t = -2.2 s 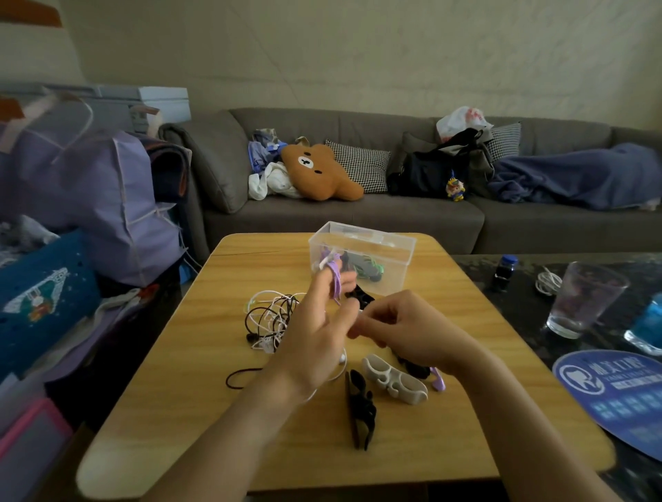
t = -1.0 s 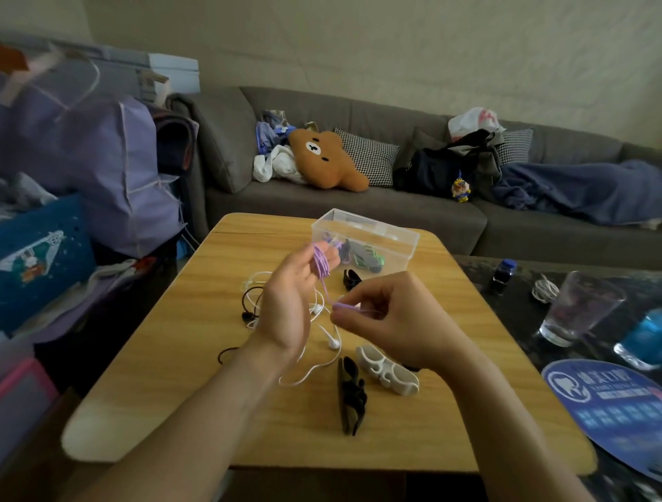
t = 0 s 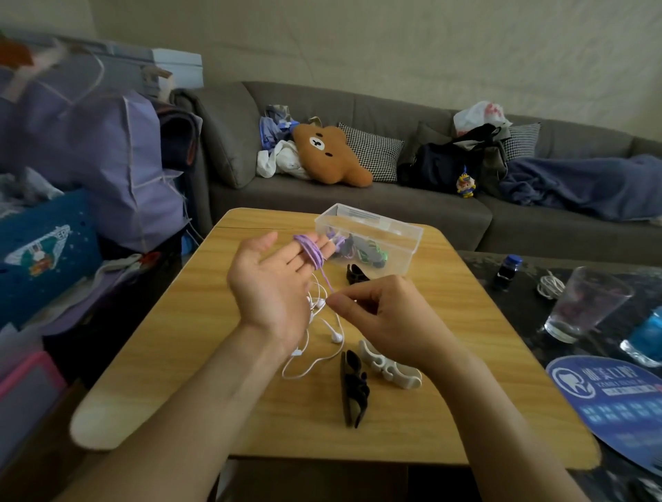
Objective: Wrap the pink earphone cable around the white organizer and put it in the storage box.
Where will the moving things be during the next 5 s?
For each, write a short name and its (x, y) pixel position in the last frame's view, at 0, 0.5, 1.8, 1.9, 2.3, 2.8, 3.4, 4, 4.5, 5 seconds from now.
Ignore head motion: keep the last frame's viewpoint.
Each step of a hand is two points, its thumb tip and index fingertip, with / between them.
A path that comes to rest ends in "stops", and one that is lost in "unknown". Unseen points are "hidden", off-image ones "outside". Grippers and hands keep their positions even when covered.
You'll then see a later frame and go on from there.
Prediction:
pink-purple earphone cable: (311, 252) (357, 275) (395, 337) (347, 291) (296, 242) (341, 279) (311, 272) (296, 285) (358, 271) (375, 276)
left hand: (284, 233)/(323, 229) (374, 273)/(362, 292) (351, 261)/(334, 297) (346, 263)/(327, 298) (282, 235)/(305, 223) (356, 285)/(350, 295) (309, 252)/(299, 287) (291, 277)/(287, 278) (345, 270)/(349, 258) (361, 274)/(359, 269)
right hand: (331, 296)/(335, 316) (366, 284)/(358, 282) (384, 258)/(368, 276) (388, 258)/(375, 274) (341, 289)/(339, 295) (361, 272)/(362, 263) (318, 280)/(307, 271) (307, 286)/(302, 268) (362, 264)/(355, 280) (390, 262)/(382, 292)

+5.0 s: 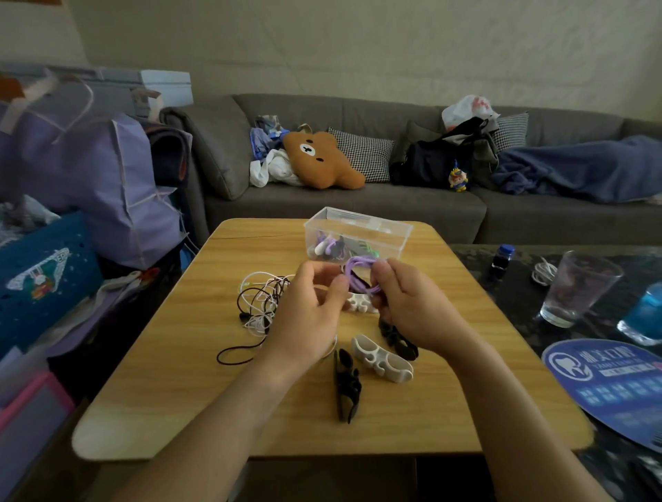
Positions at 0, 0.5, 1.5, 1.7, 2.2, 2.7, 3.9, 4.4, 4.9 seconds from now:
pink-purple earphone cable: (359, 274) (402, 263) (339, 278) (336, 285) (336, 295) (337, 310) (331, 320) (331, 342) (341, 376)
white cable organizer: (382, 360) (395, 365) (314, 311) (309, 319) (321, 319) (307, 332) (291, 347) (289, 359) (306, 332)
left hand: (344, 273)/(343, 269) (391, 345)/(373, 331) (339, 282)/(342, 269) (323, 302)/(337, 277) (336, 262)/(334, 290) (331, 290)/(352, 301) (337, 292)/(330, 323) (334, 287)/(326, 345) (376, 334)/(352, 373)
right hand: (372, 260)/(367, 289) (418, 254)/(402, 278) (350, 272)/(333, 300) (344, 278)/(332, 309) (343, 282)/(328, 322) (342, 295)/(334, 332) (332, 305)/(337, 336) (331, 328)/(343, 355) (341, 350)/(354, 379)

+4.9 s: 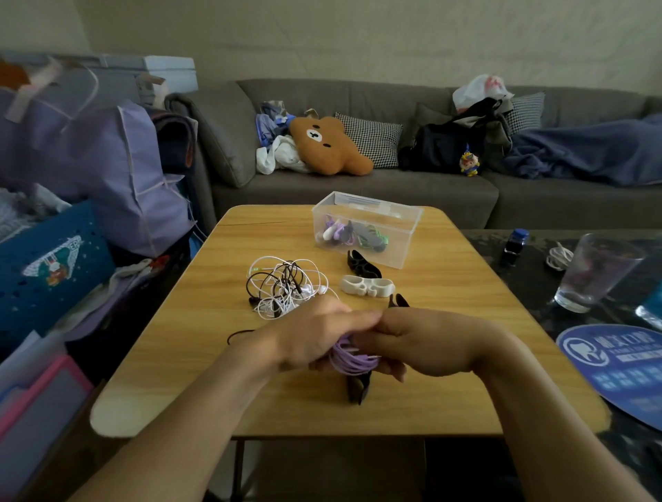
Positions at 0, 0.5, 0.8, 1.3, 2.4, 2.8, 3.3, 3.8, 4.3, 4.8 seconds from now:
pink-purple earphone cable: (352, 358) (343, 321) (348, 300) (356, 267) (334, 272) (346, 274) (329, 268) (347, 278) (344, 268) (319, 239)
white cable organizer: (316, 315) (330, 291) (321, 275) (343, 285) hidden hidden hidden hidden hidden (298, 256)
left hand: (387, 316)/(362, 355) (364, 284)/(331, 289) (349, 253)/(342, 269) (357, 275)/(339, 259) (323, 281)/(331, 271) (330, 279)/(336, 283) (312, 272)/(303, 285) (334, 269)/(330, 281) (331, 252)/(321, 244) (312, 238)/(302, 238)
right hand: (351, 332)/(364, 362) (342, 300)/(345, 329) (327, 283)/(303, 298) (364, 261)/(352, 276) (327, 269)/(323, 277) (336, 269)/(334, 284) (327, 268)/(315, 273) (341, 277)/(331, 279) (347, 268)/(333, 267) (331, 245)/(314, 250)

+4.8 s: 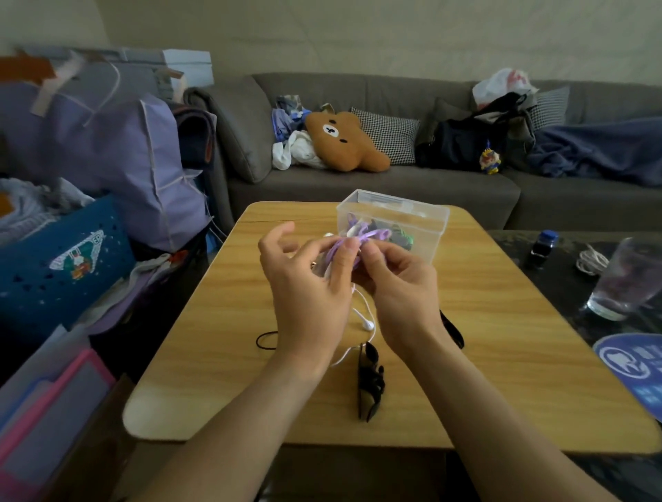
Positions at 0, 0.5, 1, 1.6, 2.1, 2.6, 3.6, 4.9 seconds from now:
pink-purple earphone cable: (355, 241) (351, 239) (347, 237) (344, 244) (352, 246) (329, 239) (345, 231) (423, 250)
white cable organizer: (333, 259) (343, 244) (348, 238) (363, 246) (350, 235) (322, 247) (346, 243) (420, 253)
left hand: (352, 241)/(337, 239) (328, 228)/(337, 245) (333, 217)/(346, 231) (349, 210)/(338, 196) (349, 214)/(359, 218) (318, 205)/(314, 208) (325, 218)/(326, 221) (337, 226)/(346, 231)
right hand: (366, 248)/(349, 252) (354, 236)/(341, 241) (353, 223)/(344, 236) (360, 233)/(360, 223) (357, 236)/(355, 226) (334, 239)/(333, 227) (370, 220)/(360, 222) (402, 208)/(422, 227)

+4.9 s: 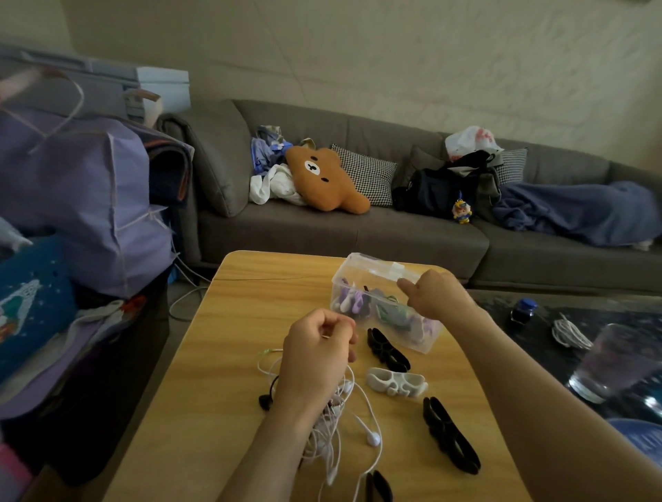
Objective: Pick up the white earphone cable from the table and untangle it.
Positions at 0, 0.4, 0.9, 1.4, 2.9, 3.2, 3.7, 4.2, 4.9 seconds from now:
white earphone cable: (350, 426) (350, 426) (315, 435) (317, 399) (315, 374) (365, 354) (359, 344) (330, 381) (345, 350)
tangle of black and white earphones: (321, 414) (315, 388) (302, 375) (306, 363) (269, 374) (264, 378) (243, 365) (265, 384) (269, 386)
left hand: (343, 322)/(354, 331) (340, 395)/(311, 346) (284, 382)/(301, 363) (278, 374)/(275, 348) (279, 351)/(281, 355) (359, 405)/(360, 371) (289, 354)/(295, 370) (323, 342)/(321, 377) (280, 350)/(286, 345)
right hand: (400, 282)/(420, 304) (366, 334)/(372, 335) (310, 411)/(322, 358) (346, 386)/(350, 363) (343, 405)/(343, 412) (429, 302)/(411, 311) (510, 305)/(496, 303) (335, 377)/(332, 340) (473, 304)/(459, 302)

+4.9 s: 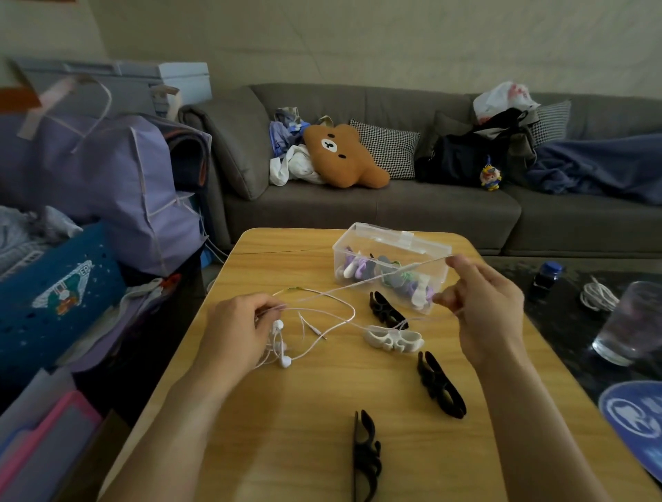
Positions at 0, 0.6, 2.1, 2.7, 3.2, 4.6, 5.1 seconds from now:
white earphone cable: (336, 306) (343, 322) (324, 343) (355, 327) (331, 339) (360, 321) (385, 293)
tangle of black and white earphones: (266, 336) (278, 345) (288, 352) (291, 354) (292, 349) (282, 358) (277, 354)
left hand: (278, 307)/(284, 304) (299, 311)/(304, 310) (310, 315)/(311, 332) (319, 359)/(320, 332) (315, 345)/(324, 324) (302, 334)/(306, 316) (290, 335)/(295, 314)
right hand: (458, 258)/(446, 258) (378, 295)/(390, 261) (355, 318)/(354, 296) (434, 252)/(428, 258) (308, 352)/(320, 327) (342, 312)/(338, 315) (425, 272)/(403, 287)

